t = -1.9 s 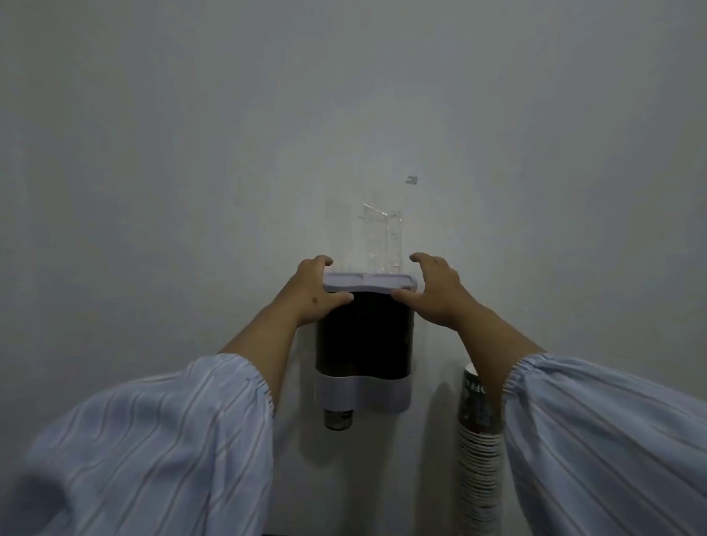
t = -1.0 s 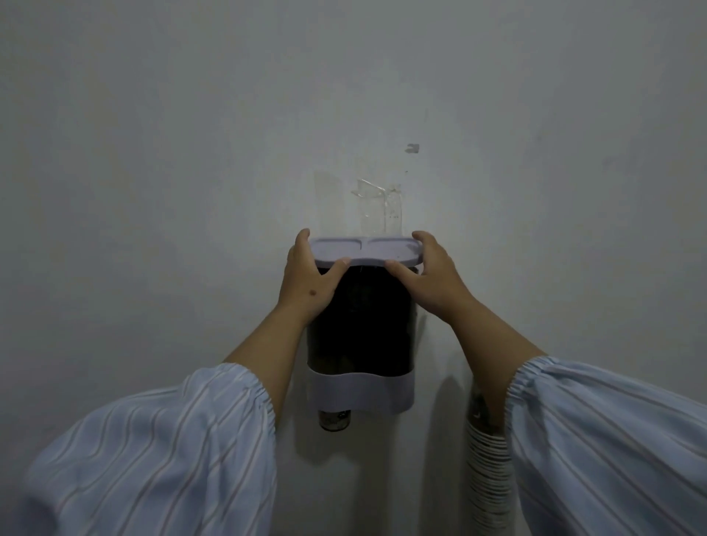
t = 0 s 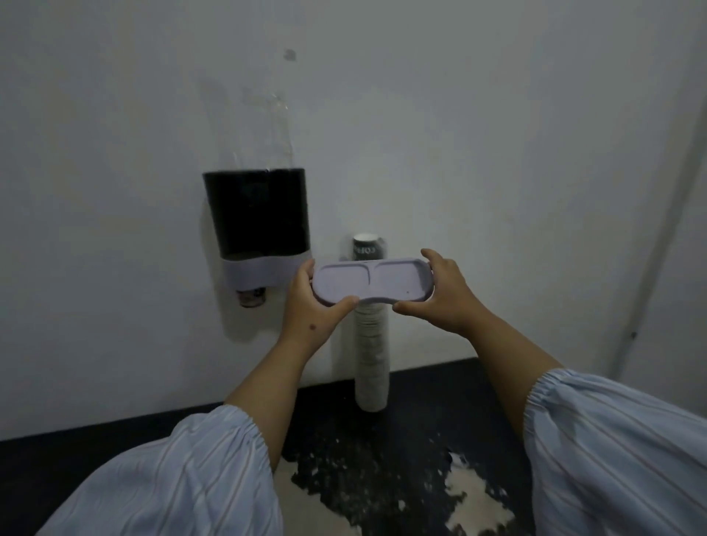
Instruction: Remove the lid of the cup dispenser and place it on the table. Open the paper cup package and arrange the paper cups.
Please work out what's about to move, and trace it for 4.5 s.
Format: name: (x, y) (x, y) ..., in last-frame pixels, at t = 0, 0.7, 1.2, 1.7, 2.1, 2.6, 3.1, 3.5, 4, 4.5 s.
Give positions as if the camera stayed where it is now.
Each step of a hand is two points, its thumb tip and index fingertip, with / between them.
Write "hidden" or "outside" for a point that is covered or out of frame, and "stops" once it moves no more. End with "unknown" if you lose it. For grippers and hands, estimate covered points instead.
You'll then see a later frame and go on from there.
lavender dispenser lid: (372, 281) (457, 477) (457, 524) (446, 525) stops
stack of paper cups: (371, 329) (371, 329) (371, 329) (371, 329) (371, 329) (365, 303) (367, 304) (372, 329) (365, 385) (343, 371)
clear plastic cup sleeve: (371, 329) (371, 329) (371, 329) (371, 329) (371, 329) (365, 303) (367, 304) (372, 329) (365, 385) (343, 371)
left hand: (356, 295)/(313, 258) (440, 469)/(404, 435) (443, 524)/(410, 490) (399, 446)/(369, 420) (375, 376)/(348, 349) (371, 351)/(349, 326) (377, 346)/(357, 326) (373, 359)/(363, 335) (366, 365)/(362, 342) (310, 331)/(332, 341)
right hand: (393, 306)/(421, 249) (484, 506)/(504, 449) (481, 527)/(496, 478) (428, 448)/(442, 408) (386, 382)/(403, 345) (364, 352)/(374, 326) (368, 354)/(373, 326) (367, 361)/(372, 333) (369, 355)/(373, 342) (369, 345)/(348, 342)

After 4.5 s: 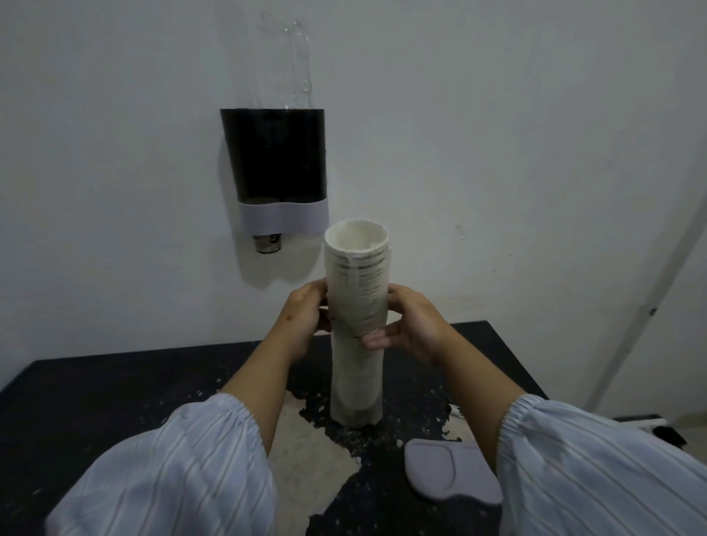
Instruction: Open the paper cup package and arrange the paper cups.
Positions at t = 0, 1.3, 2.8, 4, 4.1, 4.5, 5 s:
stack of paper cups: (357, 320) (322, 334) (321, 341) (320, 332) stops
clear plastic cup sleeve: (357, 320) (322, 334) (321, 336) (321, 372) (321, 377) (323, 392) (326, 396)
left hand: (327, 280)/(348, 292) (345, 327)/(324, 295) (342, 266)/(309, 216) (341, 306)/(310, 257) (343, 309)/(315, 270) (337, 350)/(314, 307) (339, 357)/(311, 310)
right hand: (384, 298)/(364, 294) (307, 361)/(325, 308) (298, 317)/(327, 253) (301, 343)/(332, 274) (302, 345)/(328, 283) (312, 371)/(327, 323) (319, 377)/(336, 313)

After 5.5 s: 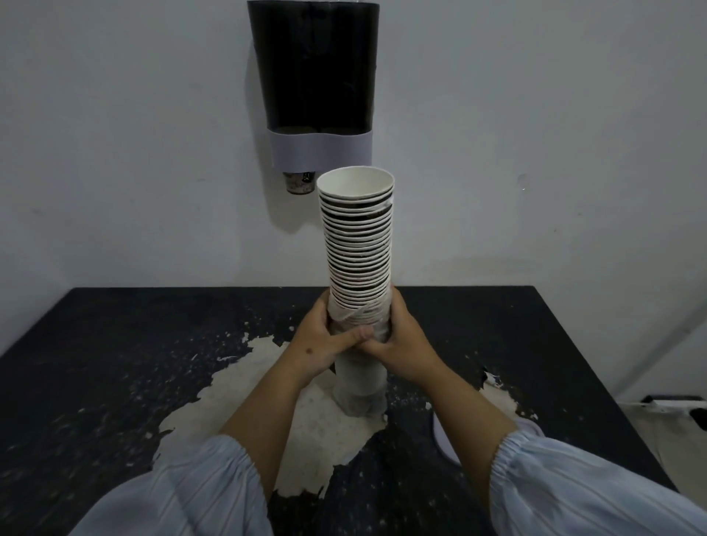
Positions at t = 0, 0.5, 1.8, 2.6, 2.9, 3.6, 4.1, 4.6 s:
clear plastic cup sleeve: (360, 365) (362, 356) (362, 369) (361, 370) (361, 391) (361, 389) (362, 402) (350, 404)
left hand: (373, 330)/(348, 286) (378, 370)/(349, 313) (375, 386)/(352, 338) (375, 385)/(355, 344) (375, 407)/(360, 368) (371, 397)/(353, 349) (369, 409)/(356, 364) (370, 400)/(357, 362)
right hand: (350, 335)/(367, 282) (355, 371)/(368, 312) (357, 393)/(368, 330) (352, 388)/(370, 335) (354, 409)/(367, 359) (359, 396)/(368, 343) (362, 410)/(366, 372) (353, 398)/(366, 343)

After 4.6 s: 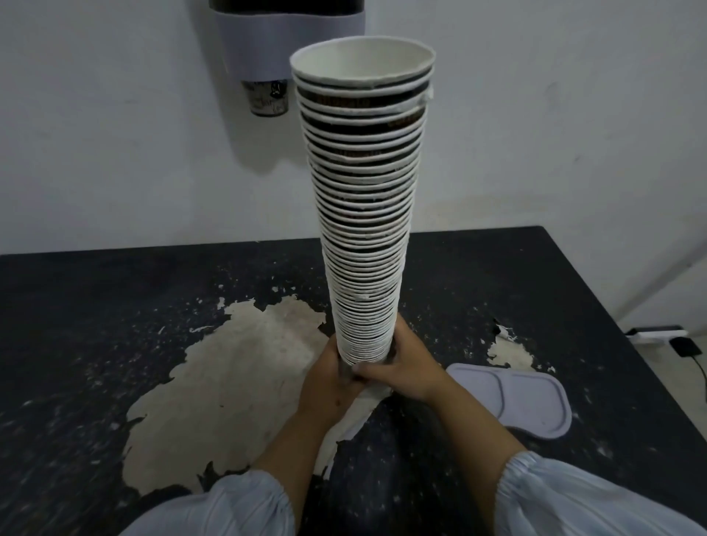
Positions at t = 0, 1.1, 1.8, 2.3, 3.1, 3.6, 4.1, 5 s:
stack of paper cups: (362, 221) (410, 161) (413, 218) (432, 223) (454, 238) stops
clear plastic cup sleeve: (351, 374) (367, 375) (348, 377) (352, 391) (344, 397) (329, 369) (266, 363) (255, 345)
left hand: (374, 368)/(356, 325) (358, 366)/(351, 350) (351, 384)/(340, 367) (350, 394)/(343, 363) (317, 348)/(320, 355) (294, 334)/(304, 351) (174, 309)/(197, 311) (175, 336)/(163, 323)
right hand: (355, 369)/(367, 303) (364, 336)/(391, 274) (387, 351)/(418, 295) (390, 357)/(424, 297) (346, 389)/(361, 372) (358, 352)/(361, 356) (340, 372)/(330, 352) (290, 345)/(284, 339)

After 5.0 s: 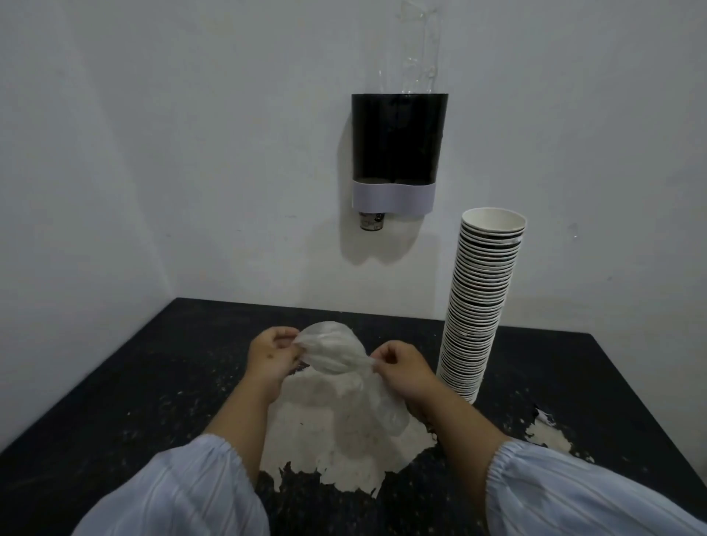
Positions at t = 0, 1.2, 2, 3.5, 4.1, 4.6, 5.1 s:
clear plastic cup sleeve: (349, 359) (290, 418) (330, 362) (335, 379) (300, 386) (313, 380) (313, 380)
left hand: (305, 345)/(302, 335) (287, 325)/(298, 334) (241, 307)/(248, 308) (232, 272)/(232, 278) (284, 345)/(287, 339) (265, 379)/(265, 347) (274, 450)/(275, 428)
right hand: (370, 361)/(367, 358) (293, 377)/(306, 349) (347, 371)/(346, 377) (327, 356)/(331, 365) (309, 326)/(314, 326) (305, 369)/(321, 350) (309, 415)/(314, 400)

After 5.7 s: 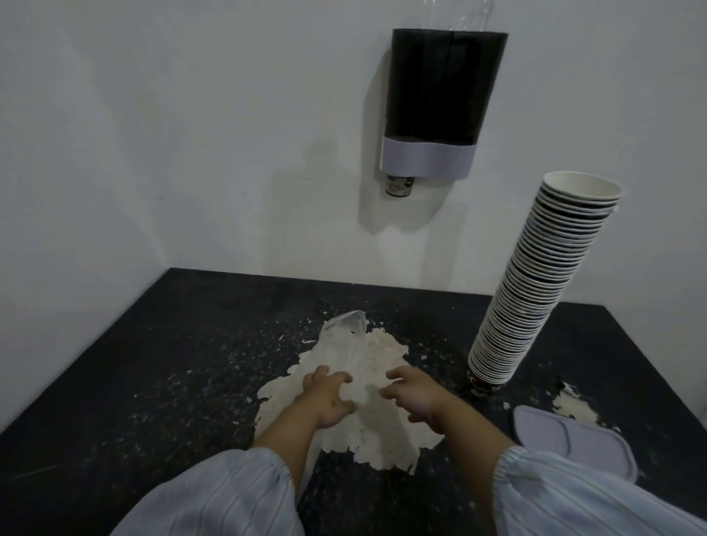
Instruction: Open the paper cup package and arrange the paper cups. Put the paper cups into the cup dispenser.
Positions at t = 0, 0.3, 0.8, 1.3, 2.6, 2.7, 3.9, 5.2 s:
stack of paper cups: (535, 283) (535, 283) (535, 283) (533, 286) (535, 282) (535, 282) (560, 195) outside
left hand: (358, 399)/(351, 372) (425, 390)/(421, 358) (511, 356)/(482, 305) (526, 327)/(482, 270) (520, 327)/(496, 276) (521, 327)/(496, 277) (541, 265)/(520, 230) outside
right hand: (380, 389)/(385, 373) (442, 383)/(442, 372) (529, 351)/(540, 352) (514, 321)/(538, 283) (509, 314)/(538, 275) (508, 313)/(538, 273) (528, 253)/(561, 215) outside

